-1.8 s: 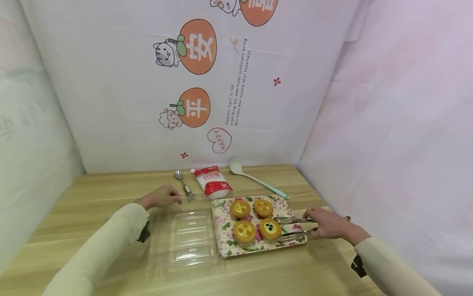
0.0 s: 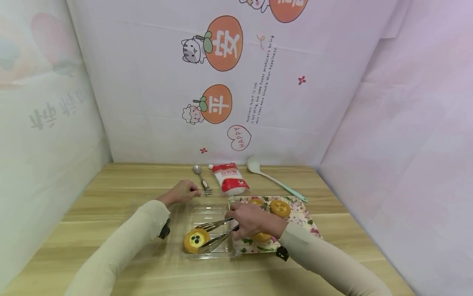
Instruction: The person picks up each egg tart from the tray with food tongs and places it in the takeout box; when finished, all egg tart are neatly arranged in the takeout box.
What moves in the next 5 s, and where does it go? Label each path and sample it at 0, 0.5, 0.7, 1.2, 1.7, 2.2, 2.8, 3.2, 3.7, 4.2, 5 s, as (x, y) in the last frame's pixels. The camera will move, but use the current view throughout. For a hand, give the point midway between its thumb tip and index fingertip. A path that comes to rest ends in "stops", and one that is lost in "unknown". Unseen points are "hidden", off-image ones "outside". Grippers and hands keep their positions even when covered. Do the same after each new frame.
metal food tongs: (220, 229) (225, 229) (223, 231) (222, 231) (224, 228) (260, 212) (295, 215) (298, 231) (286, 232) (281, 214) (242, 214)
egg tart with yellow fruit: (262, 238) (262, 238) (262, 238) (262, 238) (262, 238) (262, 238) (262, 238) (262, 238) (259, 228) (251, 214) (218, 224)
right hand: (235, 227) (238, 228) (239, 230) (237, 232) (240, 231) (275, 218) (312, 222) (315, 227) (303, 230) (297, 218) (255, 211)

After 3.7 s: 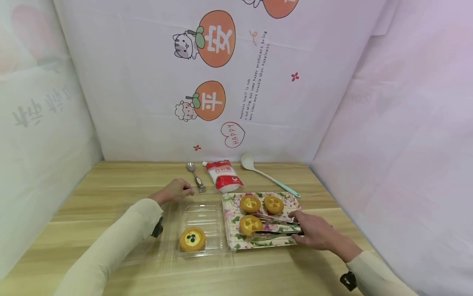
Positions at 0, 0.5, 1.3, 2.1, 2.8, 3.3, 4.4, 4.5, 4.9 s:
metal food tongs: (279, 228) (274, 211) (235, 210) (230, 210) (239, 211) (301, 203) (265, 197) (248, 198) (217, 205)
egg tart with yellow fruit: (251, 224) (243, 210) (210, 220) (211, 223) (213, 228) stops
egg tart with yellow fruit: (273, 204) (273, 204) (273, 204) (273, 204) (273, 204) (273, 204) (238, 194) (222, 198) (195, 213)
right hand: (295, 226) (289, 214) (248, 208) (246, 207) (257, 205) (317, 206) (281, 199) (265, 200) (234, 203)

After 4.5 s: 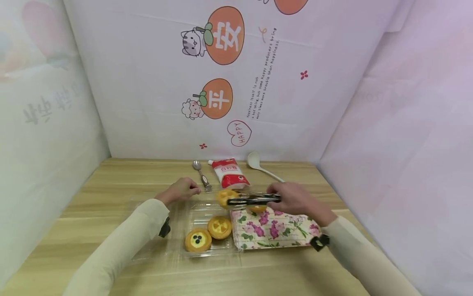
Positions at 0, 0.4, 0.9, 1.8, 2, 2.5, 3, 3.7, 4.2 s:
metal food tongs: (256, 199) (215, 204) (204, 200) (243, 192) (273, 201) (285, 212) (276, 207) (208, 193) (181, 192)
egg tart with yellow fruit: (228, 198) (201, 213) (199, 218) stops
egg tart with yellow fruit: (257, 207) (257, 207) (257, 207) (257, 207) (257, 207) (257, 207) (255, 203) (213, 204) (210, 206)
right hand: (273, 201) (241, 204) (237, 203) (274, 196) (299, 203) (303, 212) (294, 209) (253, 197) (249, 197)

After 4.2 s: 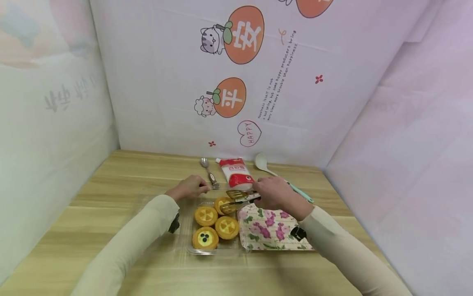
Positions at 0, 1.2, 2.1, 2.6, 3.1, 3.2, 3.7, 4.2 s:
metal food tongs: (244, 200) (360, 217) (367, 233) (363, 234) (371, 233) stops
clear plastic takeout box: (208, 226) (208, 226) (208, 226) (211, 225) (216, 218) stops
left hand: (212, 191) (139, 187) (135, 215) (165, 179) (232, 206) (234, 210) (236, 218) (236, 217)
right hand: (261, 199) (331, 213) (338, 231) (336, 231) (321, 207) (307, 201) (248, 192) (247, 193)

